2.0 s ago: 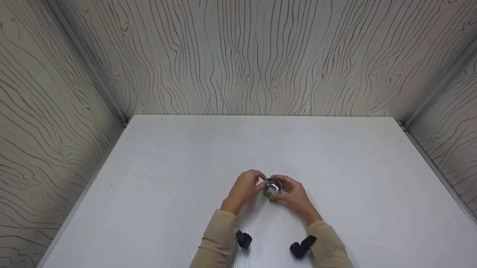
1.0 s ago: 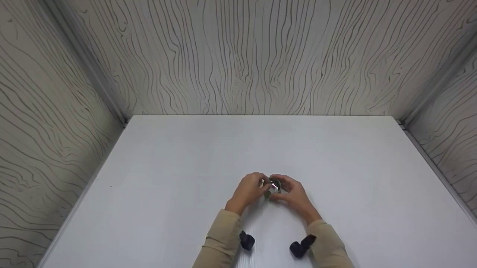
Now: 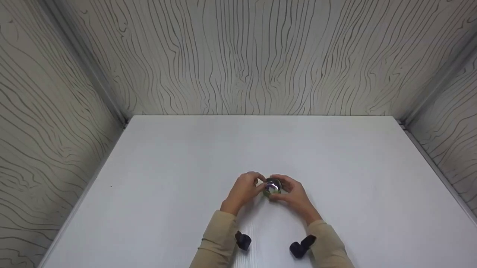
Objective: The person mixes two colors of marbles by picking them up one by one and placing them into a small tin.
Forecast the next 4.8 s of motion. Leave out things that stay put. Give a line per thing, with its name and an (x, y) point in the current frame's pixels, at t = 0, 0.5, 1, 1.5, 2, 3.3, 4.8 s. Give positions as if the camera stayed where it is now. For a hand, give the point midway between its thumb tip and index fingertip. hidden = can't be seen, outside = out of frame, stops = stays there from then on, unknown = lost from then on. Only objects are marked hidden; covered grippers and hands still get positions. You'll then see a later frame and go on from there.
left hand: (271, 189) (269, 188) (265, 187) (261, 186) (257, 186) (245, 194) (245, 194)

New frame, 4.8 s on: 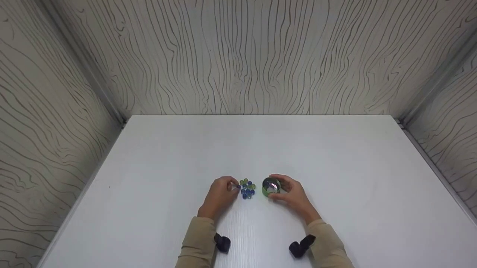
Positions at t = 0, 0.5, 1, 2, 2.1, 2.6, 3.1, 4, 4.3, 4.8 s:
blue glass marble: (238, 187) (237, 186) (239, 185) (246, 182) (247, 182) (250, 180) (255, 181) (262, 183) stops
left hand: (245, 194) (243, 193) (244, 192) (252, 189) (253, 189) (256, 188) (261, 189) (268, 190) stops

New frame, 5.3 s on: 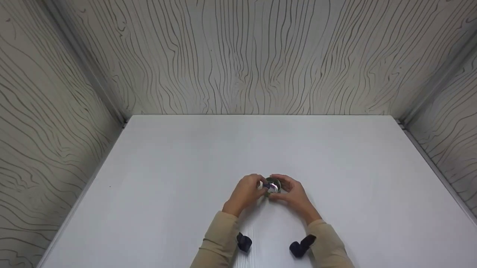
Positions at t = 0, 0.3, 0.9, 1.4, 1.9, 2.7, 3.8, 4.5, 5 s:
left hand: (272, 193) (270, 193) (262, 191) (259, 190) (256, 191) (250, 200) stops

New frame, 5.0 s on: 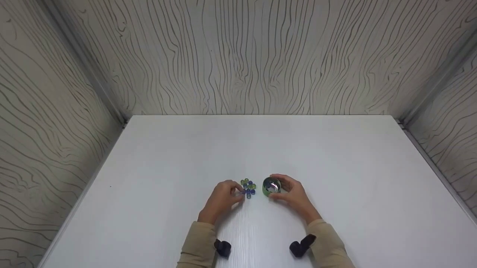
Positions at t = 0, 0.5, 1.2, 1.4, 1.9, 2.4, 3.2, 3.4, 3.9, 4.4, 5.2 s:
blue glass marble: (243, 192) (244, 191) (252, 188) (254, 188) (257, 186) (260, 185) (263, 185) (264, 184) (265, 184) (268, 184) hidden
left hand: (249, 201) (250, 199) (258, 196) (260, 195) (262, 193) (265, 192) (269, 191) stops

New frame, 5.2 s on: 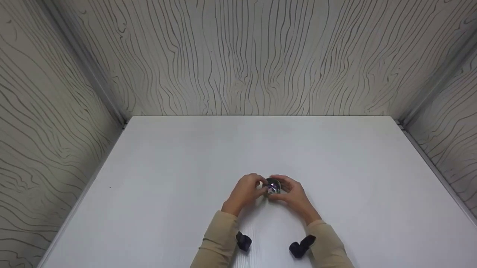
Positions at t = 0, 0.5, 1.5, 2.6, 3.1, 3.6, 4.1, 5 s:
left hand: (272, 193) (268, 190) (261, 188) (252, 186) stops

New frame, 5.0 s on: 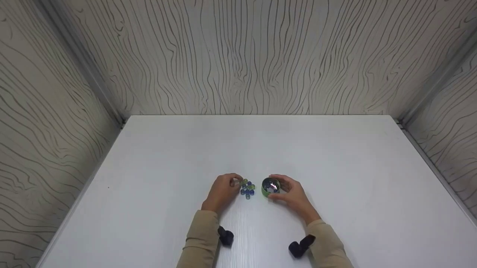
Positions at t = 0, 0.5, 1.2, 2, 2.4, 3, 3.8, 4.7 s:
green glass marble: (241, 182) (241, 182) (241, 181) (242, 180) (242, 180) (244, 178) (249, 179) (254, 180)
left hand: (249, 189) (247, 189) (247, 188) (248, 187) (248, 187) (251, 185) (254, 186) (261, 187)

